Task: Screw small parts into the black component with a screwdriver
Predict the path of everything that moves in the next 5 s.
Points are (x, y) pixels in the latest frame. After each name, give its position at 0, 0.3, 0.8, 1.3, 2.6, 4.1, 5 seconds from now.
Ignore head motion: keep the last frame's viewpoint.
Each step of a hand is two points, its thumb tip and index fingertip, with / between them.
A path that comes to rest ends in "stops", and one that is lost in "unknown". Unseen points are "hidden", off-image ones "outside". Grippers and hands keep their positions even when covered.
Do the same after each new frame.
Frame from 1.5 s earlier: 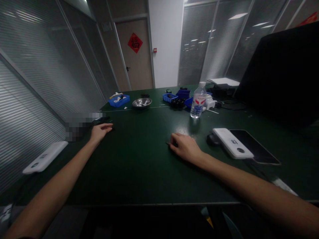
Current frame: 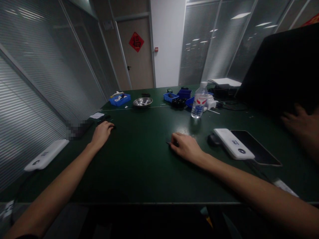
black component: (111, 127) (111, 128) (111, 127) (111, 127) (111, 126) (154, 145) (154, 145)
left hand: (113, 128)/(115, 126) (113, 128)/(114, 127) (113, 128)/(116, 127) (113, 129)/(116, 126) (113, 128)/(114, 127) (159, 149)/(161, 144) (158, 150)/(161, 146)

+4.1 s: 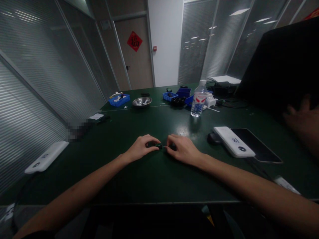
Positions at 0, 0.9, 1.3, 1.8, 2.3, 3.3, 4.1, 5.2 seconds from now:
right hand: (168, 149)/(169, 147) (168, 148)/(168, 147) (168, 149)/(168, 147) (167, 149)/(167, 147) (168, 148)/(167, 146) (167, 149)/(166, 147) (167, 149)/(165, 147) (173, 143)/(173, 142)

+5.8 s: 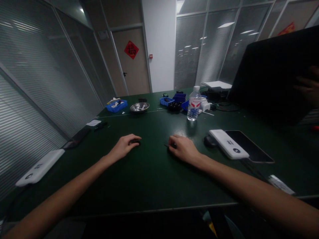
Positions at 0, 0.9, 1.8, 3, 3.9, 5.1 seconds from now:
black component: (135, 141) (103, 136) (103, 136) (100, 136) (101, 135) (151, 150)
left hand: (137, 145)/(140, 140) (107, 135)/(109, 134) (106, 136)/(109, 134) (106, 136)/(104, 134) (102, 136)/(104, 135) (156, 153)/(157, 152)

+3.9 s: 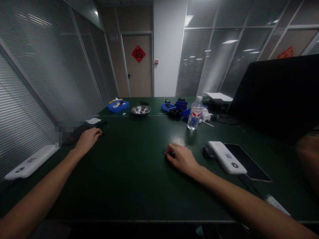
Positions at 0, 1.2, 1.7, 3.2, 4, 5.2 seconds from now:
small black-handled screwdriver: (171, 154) (169, 156) (168, 158) (166, 160) (167, 156) (166, 159)
black component: (100, 134) (150, 155) (150, 156) (151, 157) stops
left hand: (101, 135)/(103, 134) (155, 159)/(155, 158) (154, 159)/(158, 156) (153, 158)/(158, 156) (154, 158)/(158, 155) (154, 162)/(159, 158)
right hand: (169, 155)/(169, 154) (166, 158)/(166, 157) (164, 160)/(165, 158) (163, 160)/(162, 159) (162, 156)/(162, 156) (162, 161)/(161, 160)

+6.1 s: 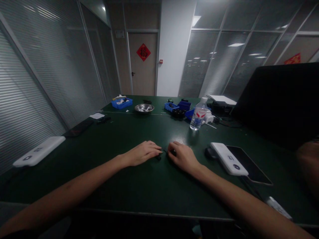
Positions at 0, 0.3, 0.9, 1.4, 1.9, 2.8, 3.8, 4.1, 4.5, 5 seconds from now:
black component: (157, 156) (154, 154) (127, 135) (107, 130) (108, 130) (107, 130) (106, 129) (126, 133) (157, 153) (155, 151)
left hand: (158, 154)/(165, 154) (159, 160)/(163, 155) (130, 137)/(133, 134) (113, 131)/(113, 130) (110, 131)/(113, 130) (109, 131)/(113, 131) (111, 131)/(110, 129) (128, 135)/(130, 134) (163, 158)/(164, 158) (159, 156)/(161, 151)

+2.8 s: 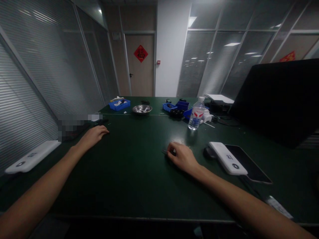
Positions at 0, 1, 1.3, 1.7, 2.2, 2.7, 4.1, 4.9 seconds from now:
black component: (104, 133) (102, 131) (123, 135) (154, 155) (152, 153) (153, 154) (152, 151) (154, 154)
left hand: (106, 134)/(110, 134) (108, 134)/(107, 132) (125, 137)/(127, 136) (160, 160)/(161, 160) (156, 158)/(159, 152) (157, 158)/(159, 155) (156, 154)/(159, 151) (159, 156)/(161, 153)
right hand: (169, 153)/(169, 153) (169, 153)/(169, 153) (168, 154)/(169, 153) (168, 155)/(169, 155) (167, 157)/(168, 156) (165, 157)/(166, 157) stops

